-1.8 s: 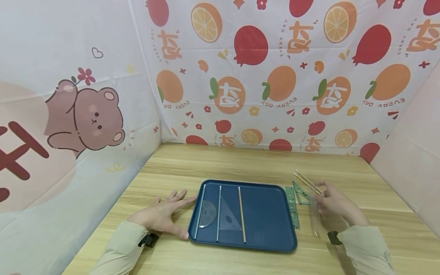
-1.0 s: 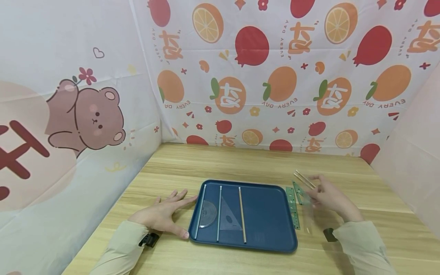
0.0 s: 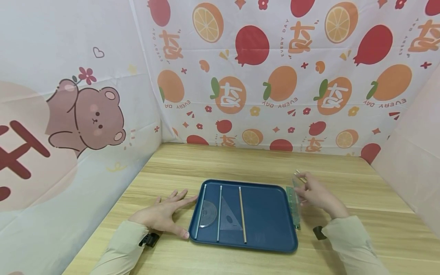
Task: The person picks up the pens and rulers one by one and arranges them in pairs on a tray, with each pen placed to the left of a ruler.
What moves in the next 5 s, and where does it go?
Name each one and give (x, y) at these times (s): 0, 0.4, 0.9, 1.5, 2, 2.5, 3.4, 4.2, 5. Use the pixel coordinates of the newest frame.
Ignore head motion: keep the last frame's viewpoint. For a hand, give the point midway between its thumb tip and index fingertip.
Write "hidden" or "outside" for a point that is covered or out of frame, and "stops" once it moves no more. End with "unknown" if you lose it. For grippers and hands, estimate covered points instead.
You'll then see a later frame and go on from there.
clear straight ruler: (296, 204) (292, 202) (287, 204) (279, 206) (272, 206) (265, 207) (255, 210) (249, 211) (248, 212)
right hand: (284, 184) (280, 184) (275, 184) (266, 185) (259, 187) (252, 190) (241, 192) (235, 195) unknown

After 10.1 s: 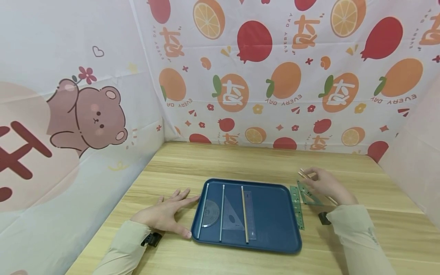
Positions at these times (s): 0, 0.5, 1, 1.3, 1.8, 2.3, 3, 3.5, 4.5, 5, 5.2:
right hand: (291, 178) (300, 180) (303, 182) (304, 183) (306, 184) (307, 188) stops

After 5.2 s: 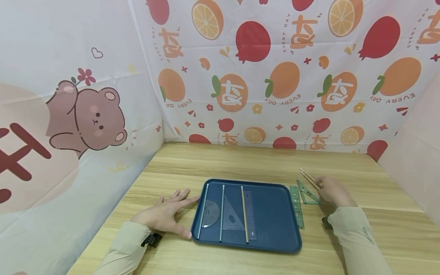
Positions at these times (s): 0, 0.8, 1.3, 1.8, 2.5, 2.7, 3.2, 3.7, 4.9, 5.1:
wooden pencil: (318, 189) (318, 189) (318, 188) (313, 187) (303, 189) (300, 191) (294, 195) (288, 201) (274, 211) (272, 213)
right hand: (308, 188) (309, 189) (306, 187) (301, 181) (291, 182) (287, 185) (281, 188) (274, 193) (259, 203) (256, 205)

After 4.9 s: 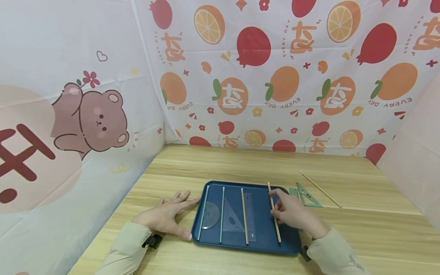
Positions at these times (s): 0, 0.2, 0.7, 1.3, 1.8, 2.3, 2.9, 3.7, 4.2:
wooden pencil: (274, 212) (272, 214) (268, 216) (264, 217) (261, 218) (256, 218) stops
right hand: (259, 205) (256, 206) (252, 208) (247, 210) (244, 211) (240, 212) stops

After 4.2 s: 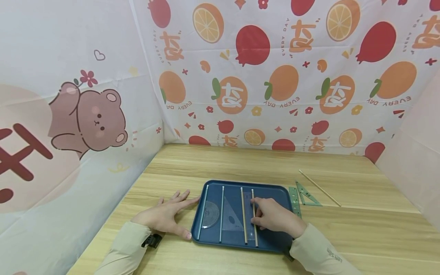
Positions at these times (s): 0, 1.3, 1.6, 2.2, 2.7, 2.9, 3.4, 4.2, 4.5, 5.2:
right hand: (238, 212) (255, 202) (263, 197) (276, 193) (284, 191) (285, 193) (287, 199) (292, 201) (297, 205) (299, 205)

